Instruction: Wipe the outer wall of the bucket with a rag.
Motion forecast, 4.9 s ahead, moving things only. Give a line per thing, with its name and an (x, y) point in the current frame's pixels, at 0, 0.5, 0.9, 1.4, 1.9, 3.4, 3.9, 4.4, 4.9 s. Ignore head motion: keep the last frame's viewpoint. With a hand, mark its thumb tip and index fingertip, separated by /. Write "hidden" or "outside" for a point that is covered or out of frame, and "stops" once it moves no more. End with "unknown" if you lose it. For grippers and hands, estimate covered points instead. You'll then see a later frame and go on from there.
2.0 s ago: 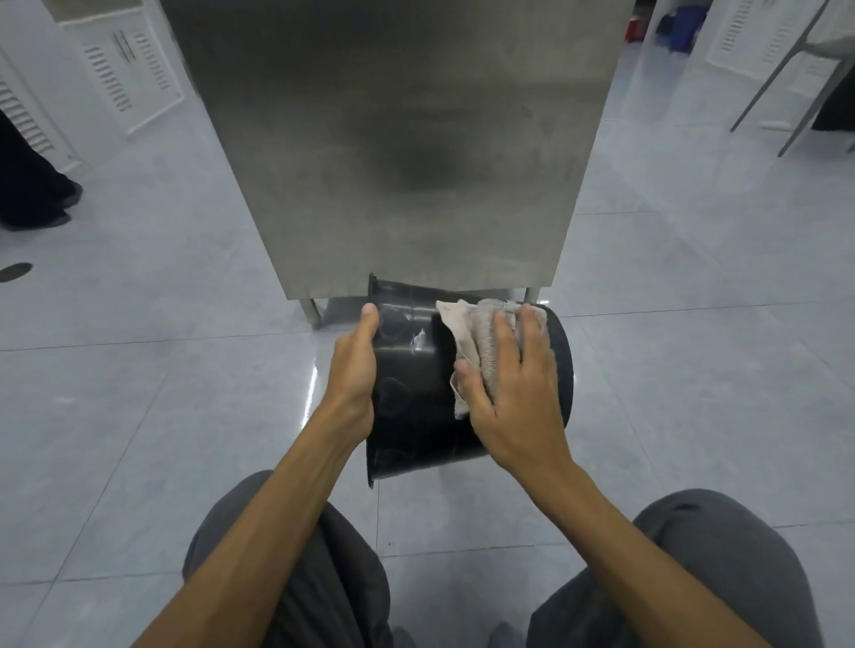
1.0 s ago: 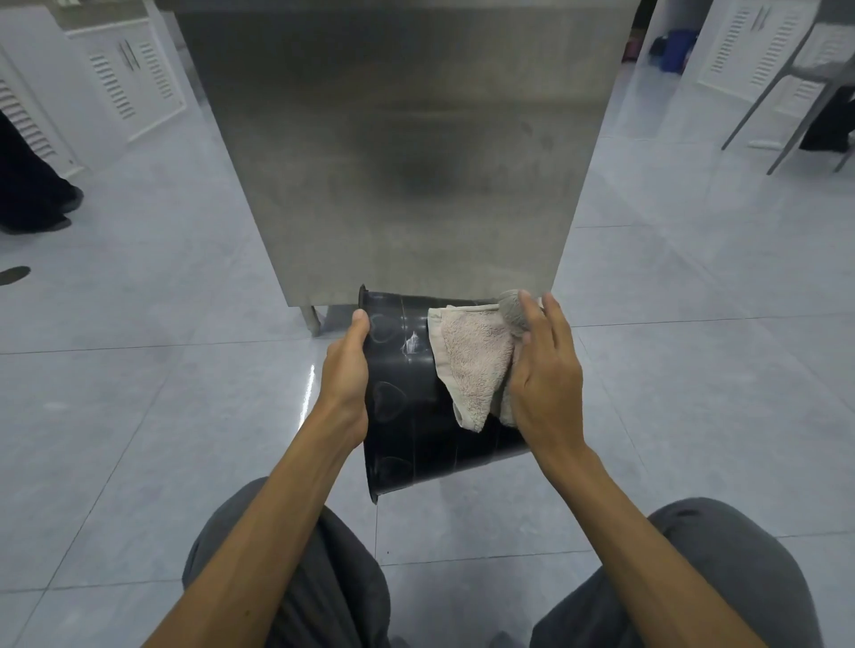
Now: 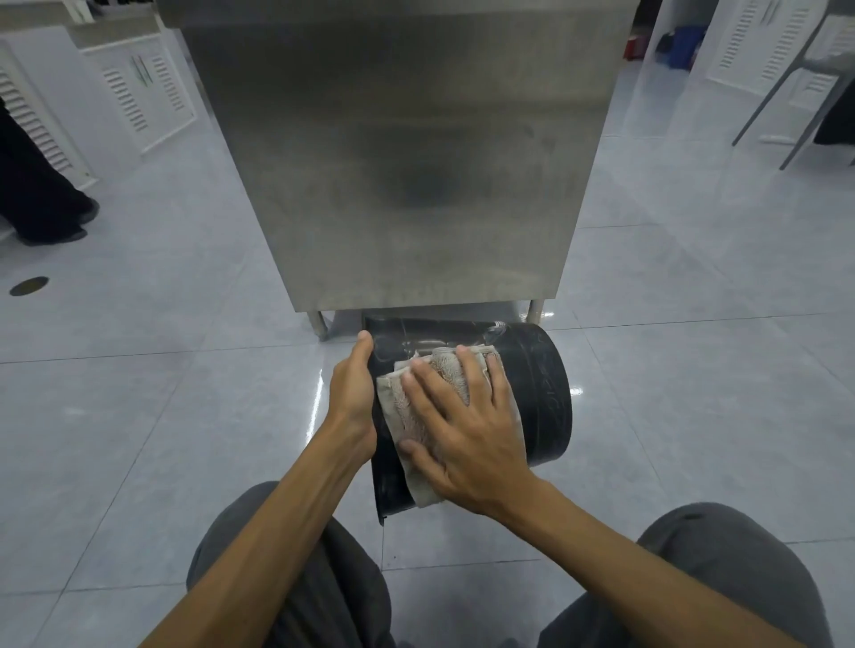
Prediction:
black plastic bucket: (465, 408) (477, 387) (474, 376) (460, 386) (467, 388) (483, 406) (491, 410) (507, 430) (496, 422)
beige-grey rag: (445, 421) (528, 349) (446, 388) (482, 327) (456, 350) (479, 420) (482, 395) (474, 378) (478, 445)
left hand: (370, 334)/(411, 354) (394, 331)/(434, 352) (370, 322)/(418, 336) (369, 328)/(407, 340) (384, 330)/(423, 342) (377, 371)/(425, 388) (393, 378)/(433, 405) (417, 389)/(456, 410) (395, 379)/(435, 403)
right hand: (407, 436)/(417, 371) (506, 302)/(500, 308) (400, 412)/(403, 352) (472, 304)/(480, 302) (430, 327)/(431, 310) (439, 446)/(447, 384) (449, 398)/(448, 359) (459, 331)/(456, 348) (440, 471)/(452, 409)

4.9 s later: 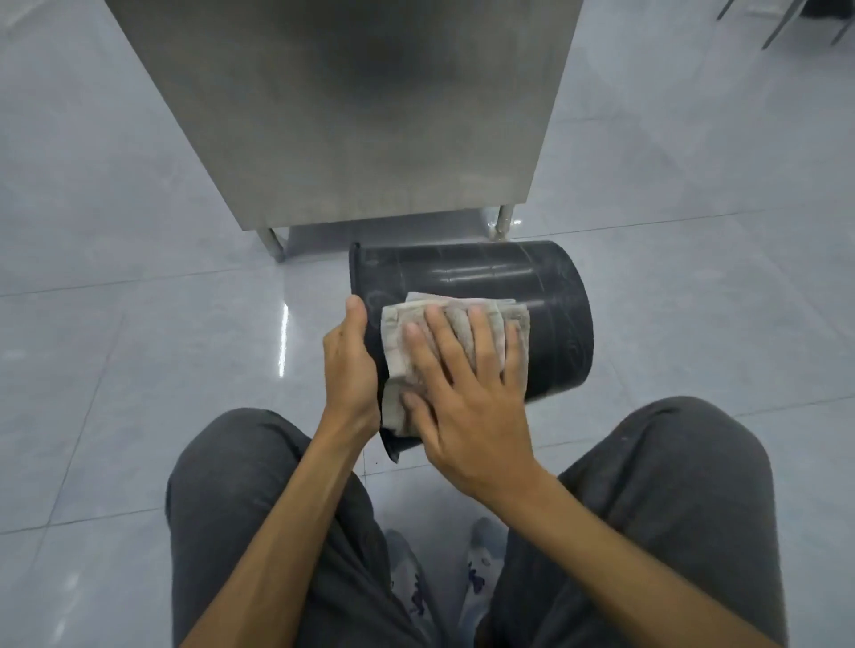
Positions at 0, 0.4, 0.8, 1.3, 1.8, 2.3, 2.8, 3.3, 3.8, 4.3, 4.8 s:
black plastic bucket: (470, 337) (482, 359) (466, 359) (473, 352) (480, 364) (494, 370) (491, 361) (477, 354) (462, 333) (458, 345) (437, 350)
beige-grey rag: (452, 361) (541, 314) (518, 332) (535, 304) (567, 347) (586, 345) (538, 309) (450, 374) (432, 294) (432, 275) (417, 364)
left hand: (359, 299)/(405, 321) (385, 319)/(432, 335) (363, 307)/(401, 336) (348, 313)/(401, 322) (380, 334)/(405, 332) (370, 291)/(421, 318) (365, 317)/(421, 336) (360, 319)/(413, 336) (339, 300)/(387, 315) (344, 318)/(395, 336) (329, 317)/(386, 330)
right hand: (414, 389)/(423, 327) (506, 257)/(519, 261) (507, 342)/(528, 301) (522, 278)/(541, 243) (563, 308)/(594, 293) (575, 334)/(603, 310) (517, 255)/(509, 259) (406, 412)/(418, 346) (387, 303)/(398, 264) (409, 226)/(412, 242) (379, 398)/(391, 340)

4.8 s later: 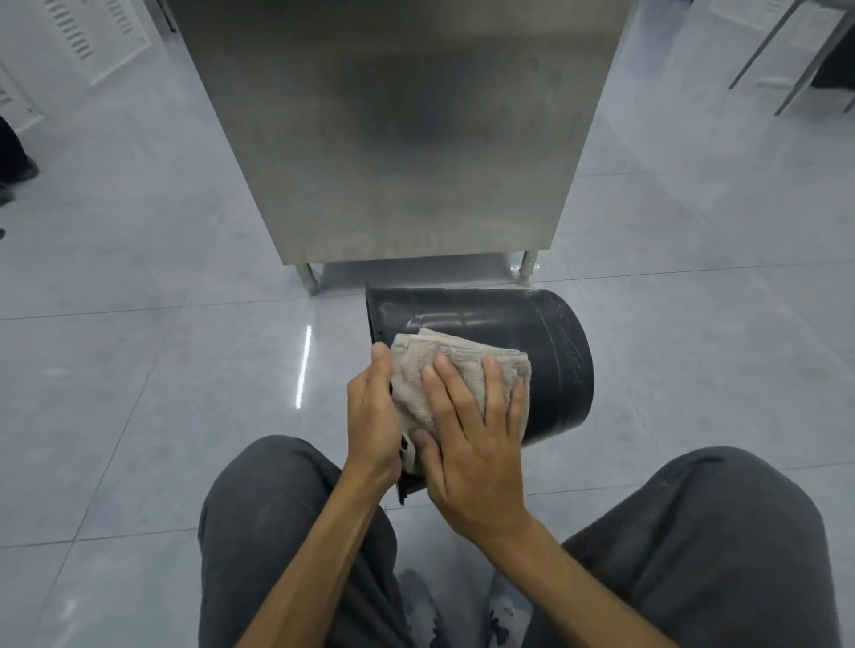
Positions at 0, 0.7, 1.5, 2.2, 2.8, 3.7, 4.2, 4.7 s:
black plastic bucket: (477, 381) (494, 396) (509, 408) (516, 418) (527, 401) (508, 396) (527, 362) (494, 371)
beige-grey rag: (457, 393) (474, 397) (544, 365) (599, 397) (600, 384) (559, 334) (488, 372) (554, 330)
left hand: (379, 345)/(429, 360) (384, 345)/(433, 368) (399, 356)/(448, 383) (398, 327)/(452, 344) (414, 333)/(453, 347) (398, 348)/(451, 357) (407, 324)/(457, 341) (388, 336)/(430, 340)
right hand: (420, 423)/(433, 369) (441, 414)/(454, 365) (536, 326)/(537, 319) (598, 356)/(611, 350) (554, 395)/(586, 350) (513, 297)/(515, 316) (432, 414)/(435, 356) (531, 264)/(535, 272)

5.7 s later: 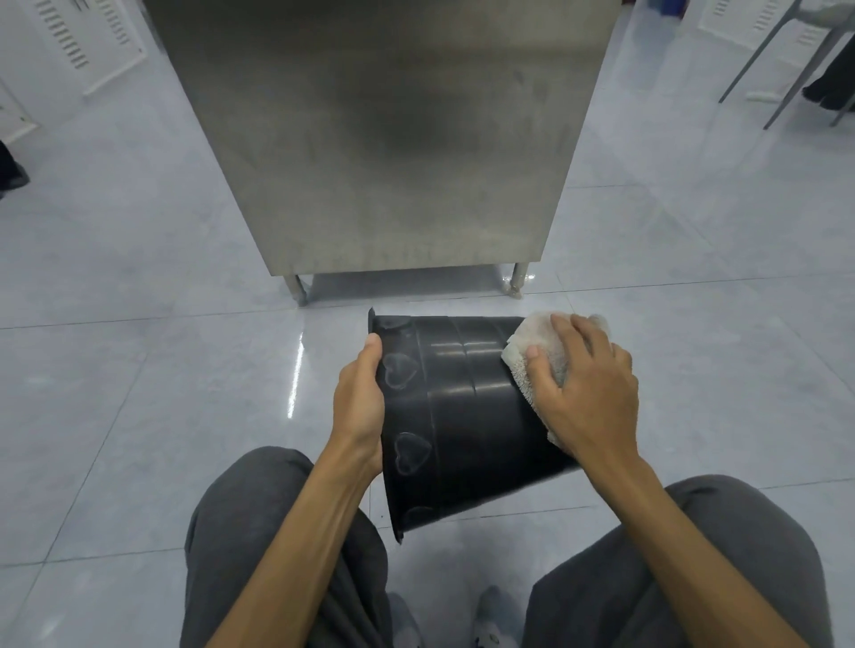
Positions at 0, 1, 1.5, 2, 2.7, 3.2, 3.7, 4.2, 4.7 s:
black plastic bucket: (478, 412) (482, 414) (490, 396) (482, 420) (486, 414) (500, 418) (491, 428) (488, 403) (491, 427)
beige-grey rag: (548, 363) (539, 353) (461, 418) (531, 368) (533, 341) (573, 387) (553, 393) (455, 445) (460, 355)
left hand: (370, 337)/(412, 352) (381, 358)/(427, 372) (371, 341)/(404, 363) (384, 349)/(432, 372) (387, 352)/(427, 388) (417, 375)/(438, 373) (399, 348)/(447, 378) (382, 341)/(425, 367) (385, 354)/(440, 376)
right hand: (534, 349)/(553, 318) (506, 300)/(509, 315) (412, 473)/(408, 414) (506, 321)/(498, 341) (485, 291)/(511, 305) (560, 324)/(554, 330) (543, 357)/(538, 339) (435, 507)/(416, 448) (433, 314)/(439, 321)

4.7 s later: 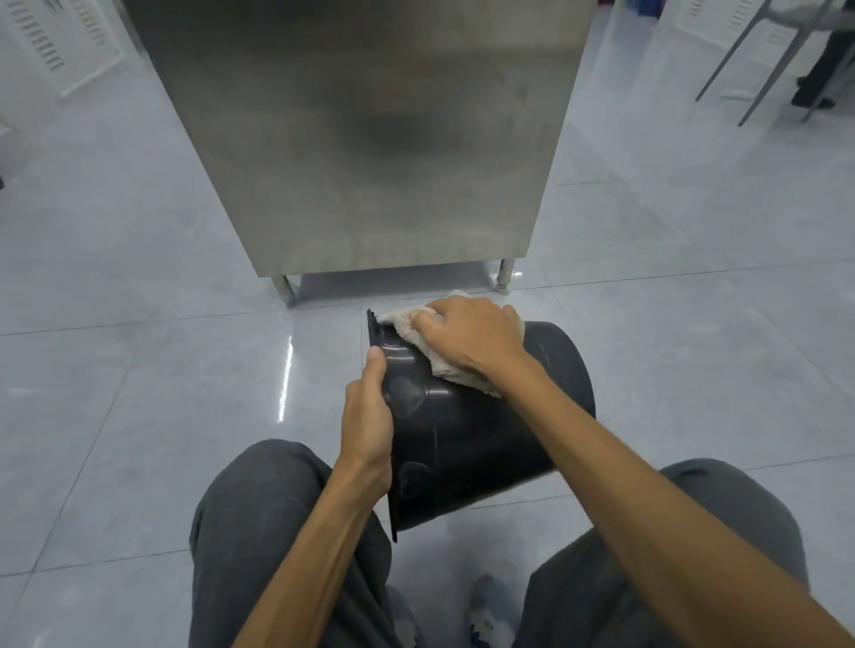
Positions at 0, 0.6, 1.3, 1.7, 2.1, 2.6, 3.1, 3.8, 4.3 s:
black plastic bucket: (478, 414) (496, 421) (472, 405) (492, 406) (519, 418) (498, 422) (483, 400) (477, 398) (472, 397)
beige-grey rag: (448, 347) (469, 443) (458, 414) (484, 338) (573, 351) (561, 381) (551, 352) (479, 330) (452, 373)
left hand: (374, 347)/(429, 367) (377, 351)/(423, 370) (369, 347)/(413, 374) (404, 364)/(448, 391) (427, 383)/(453, 395) (405, 357)/(447, 376) (382, 340)/(416, 353) (383, 355)/(433, 365) (372, 352)/(427, 357)
right hand: (420, 308)/(427, 316) (439, 467)/(442, 417) (435, 439)/(439, 391) (465, 291)/(465, 312) (557, 319)/(567, 336) (566, 337)/(562, 330) (528, 350)/(534, 317) (466, 287)/(459, 298) (419, 408)/(436, 352)

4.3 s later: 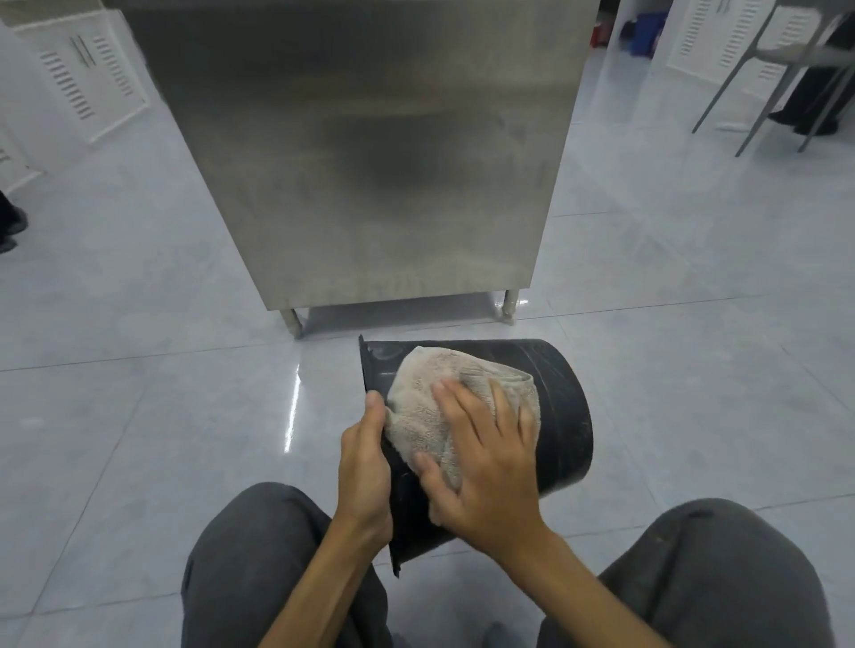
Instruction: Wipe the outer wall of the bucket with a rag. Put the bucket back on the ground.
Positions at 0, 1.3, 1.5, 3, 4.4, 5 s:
black plastic bucket: (474, 437) (402, 436) (409, 431) (405, 432) (447, 410) (438, 418)
beige-grey rag: (454, 412) (483, 423) (485, 466) (496, 461) (512, 387) (498, 395)
left hand: (375, 392)/(429, 396) (472, 485)/(467, 474) (454, 499)/(442, 492) (330, 368)/(334, 379) (375, 409)/(374, 411) (373, 426)/(365, 430)
right hand: (422, 448)/(438, 390) (459, 448)/(459, 437) (477, 528)/(474, 461) (491, 428)/(471, 380) (521, 368)/(524, 365) (501, 385)/(508, 386)

